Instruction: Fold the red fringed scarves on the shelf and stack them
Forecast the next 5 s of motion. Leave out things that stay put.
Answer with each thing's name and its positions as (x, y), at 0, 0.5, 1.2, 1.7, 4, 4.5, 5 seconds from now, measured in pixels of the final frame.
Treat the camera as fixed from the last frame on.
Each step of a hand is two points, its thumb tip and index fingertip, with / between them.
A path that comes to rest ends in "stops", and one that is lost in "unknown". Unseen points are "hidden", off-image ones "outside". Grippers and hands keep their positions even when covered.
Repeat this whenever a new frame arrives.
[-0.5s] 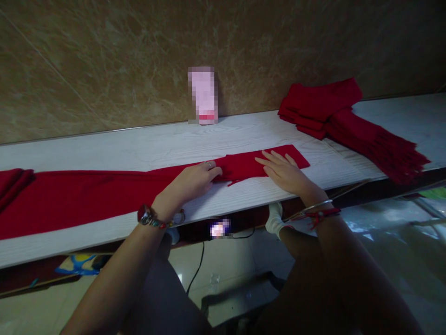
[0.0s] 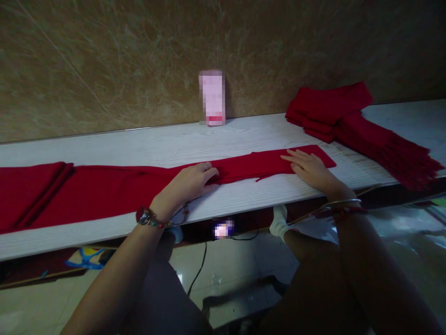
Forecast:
long red fringed scarf: (150, 186) (150, 178) (146, 183) (157, 189) (153, 182) (151, 185) (166, 186)
left hand: (217, 184)/(216, 177) (194, 180)/(198, 170) (175, 182)/(180, 177) unknown
right hand: (290, 164)/(278, 157) (242, 174)/(232, 170) (241, 174)/(231, 172) (223, 177)/(215, 164) (227, 168)/(222, 171) (227, 165)/(222, 168) (232, 169)/(224, 174)

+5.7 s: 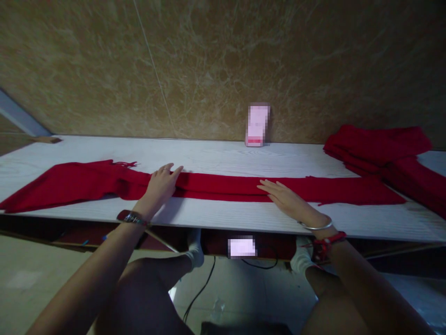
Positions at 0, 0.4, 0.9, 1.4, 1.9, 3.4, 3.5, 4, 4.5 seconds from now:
long red fringed scarf: (206, 187) (207, 187) (214, 190) (217, 190) (198, 189) (206, 191) stops
left hand: (168, 181)/(177, 167) (192, 187)/(208, 177) (191, 195)/(213, 184) (192, 201)/(214, 193) (238, 200)/(238, 184) unknown
right hand: (266, 194)/(253, 187) (269, 193)/(253, 187) (272, 196)/(255, 190) (271, 200)/(253, 197) (260, 203)/(246, 200) (306, 192)/(299, 181) (327, 191)/(321, 182) (308, 192)/(296, 182) (362, 192)/(361, 183)

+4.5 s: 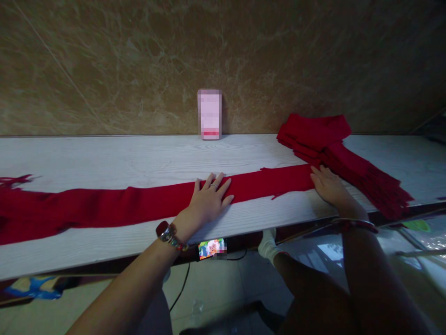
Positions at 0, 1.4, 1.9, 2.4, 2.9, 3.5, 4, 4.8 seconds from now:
long red fringed scarf: (157, 202) (147, 203) (145, 197) (148, 196) (130, 197) (137, 197) (138, 196) (132, 193)
left hand: (231, 195)/(228, 180) (92, 185)/(80, 183) (104, 178)/(88, 176) (137, 186)/(134, 176) (181, 190)/(179, 176) (191, 196)/(189, 180) (189, 195)/(187, 179) (199, 184)/(203, 174)
right hand: (308, 177)/(307, 168) (248, 187)/(240, 177) (242, 185)/(236, 173) (238, 186)/(229, 177) (227, 191)/(218, 181) (233, 191)/(225, 180) (300, 180)/(293, 173) (233, 201)/(223, 193)

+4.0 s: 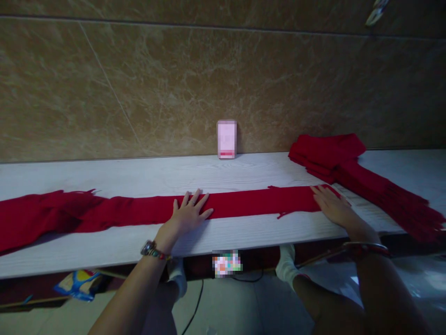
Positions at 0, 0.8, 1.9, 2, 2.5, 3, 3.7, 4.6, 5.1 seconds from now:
long red fringed scarf: (167, 208) (167, 205) (159, 205) (157, 206) (163, 201) (198, 207) (214, 207) (209, 209) (208, 204)
left hand: (209, 209)/(207, 195) (218, 199)/(221, 190) (227, 195)/(230, 194) (227, 194)/(231, 193) (245, 175)/(247, 173) (318, 156)/(326, 155) (305, 192)/(325, 177) (299, 209)/(308, 196) (297, 198)/(312, 194)
right hand: (315, 197)/(307, 189) (249, 215)/(240, 208) (233, 209)/(232, 214) (233, 208)/(231, 214) (254, 192)/(247, 191) (350, 175)/(335, 169) (367, 176)/(351, 170) (361, 205)/(349, 201) (361, 209)/(352, 206)

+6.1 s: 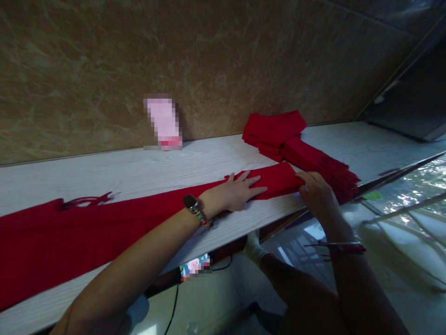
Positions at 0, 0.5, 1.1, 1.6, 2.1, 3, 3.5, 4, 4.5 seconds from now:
left hand: (245, 199)/(266, 189) (246, 186)/(263, 186) (255, 204)/(260, 187) (256, 206)/(263, 187) (262, 205)/(266, 185) (262, 208)/(265, 187) unknown
right hand: (303, 186)/(292, 176) (281, 174)/(275, 166) (270, 173)/(260, 166) (295, 173)/(289, 163) (292, 170)/(290, 161) (289, 173)/(288, 167) (276, 174)/(268, 168) (289, 174)/(283, 165) (295, 167)/(286, 160)

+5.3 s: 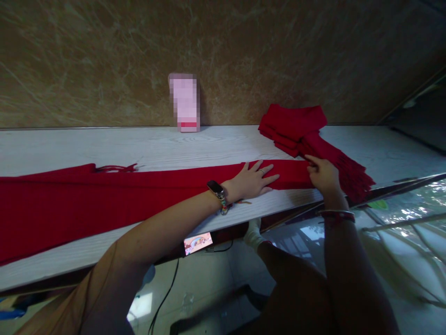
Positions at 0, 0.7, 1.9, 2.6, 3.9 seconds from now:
long red fringed scarf: (164, 191) (162, 191) (187, 183) (187, 186) (180, 186)
left hand: (272, 190)/(279, 176) (263, 190)/(264, 169) (94, 170)/(108, 157) outside/(12, 199) (138, 194)/(172, 180)
right hand: (309, 167)/(303, 156) (284, 169)/(281, 158) (228, 181)/(223, 170) (225, 184)/(212, 183) (247, 182)/(231, 178)

